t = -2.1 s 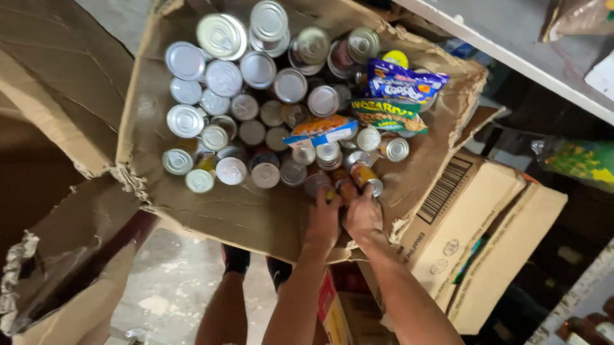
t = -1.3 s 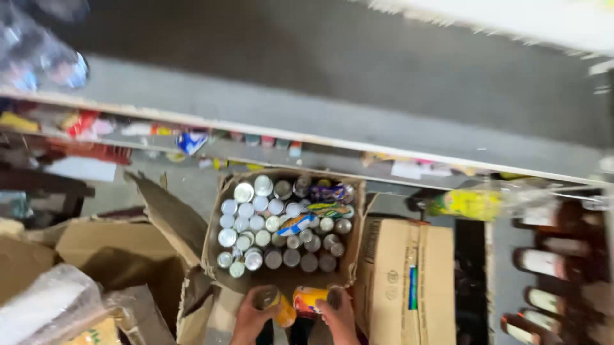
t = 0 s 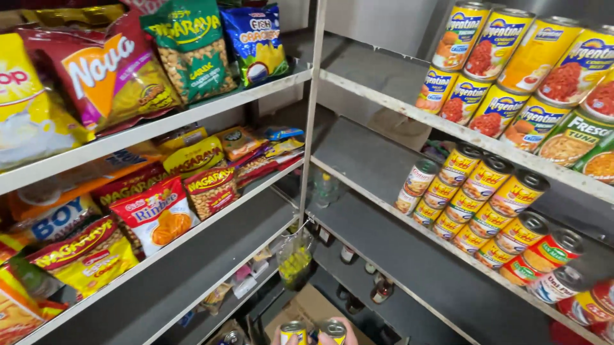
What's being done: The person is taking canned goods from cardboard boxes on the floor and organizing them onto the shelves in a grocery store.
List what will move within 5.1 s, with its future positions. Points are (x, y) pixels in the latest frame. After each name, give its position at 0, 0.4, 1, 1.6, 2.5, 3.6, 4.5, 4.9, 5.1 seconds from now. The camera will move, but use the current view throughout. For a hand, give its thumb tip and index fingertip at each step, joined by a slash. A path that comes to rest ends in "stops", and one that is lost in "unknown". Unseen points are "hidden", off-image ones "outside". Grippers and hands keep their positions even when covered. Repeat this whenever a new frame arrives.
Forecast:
yellow Argentina corned beef can: hidden (327, 300) (358, 210) (372, 127) (372, 109) (369, 110) (363, 110) (372, 82) (389, 81)
yellow Argentina corned beef can: (332, 334) (362, 322) (386, 289) (406, 142) (402, 35) (399, 65) (396, 61) (404, 38) (404, 38)
right hand: (322, 333)/(329, 320) (348, 322)/(355, 313) (380, 291)/(382, 279) (421, 145)/(417, 138) (397, 55)/(414, 35) (404, 62)/(415, 64) (399, 61)/(413, 50) (379, 105)/(388, 82) (376, 110)/(388, 85)

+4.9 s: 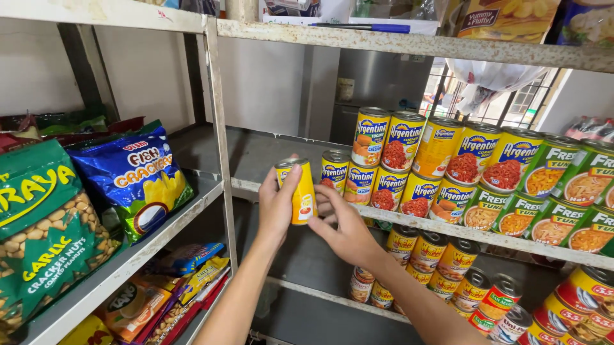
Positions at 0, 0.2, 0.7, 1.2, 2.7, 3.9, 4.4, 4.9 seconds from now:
yellow Argentina corned beef can: (296, 192) (316, 190) (326, 177) (335, 163) (334, 131) stops
left hand: (294, 168)/(295, 158) (316, 169)/(318, 156) (335, 177)/(316, 160) (352, 181)/(325, 142) (347, 146)/(324, 112) (350, 154)/(327, 120) (351, 155)/(325, 120) (350, 154)/(323, 127)
right hand: (313, 219)/(314, 189) (311, 227)/(315, 193) (326, 214)/(344, 185) (339, 199)/(352, 175) (377, 137)/(377, 112) (377, 144)/(377, 111) stops

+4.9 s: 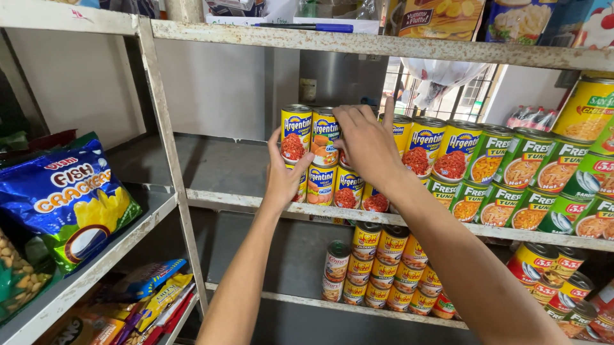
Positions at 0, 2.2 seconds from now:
left hand: (313, 154)/(283, 128) outside
right hand: (339, 142)/(337, 110) outside

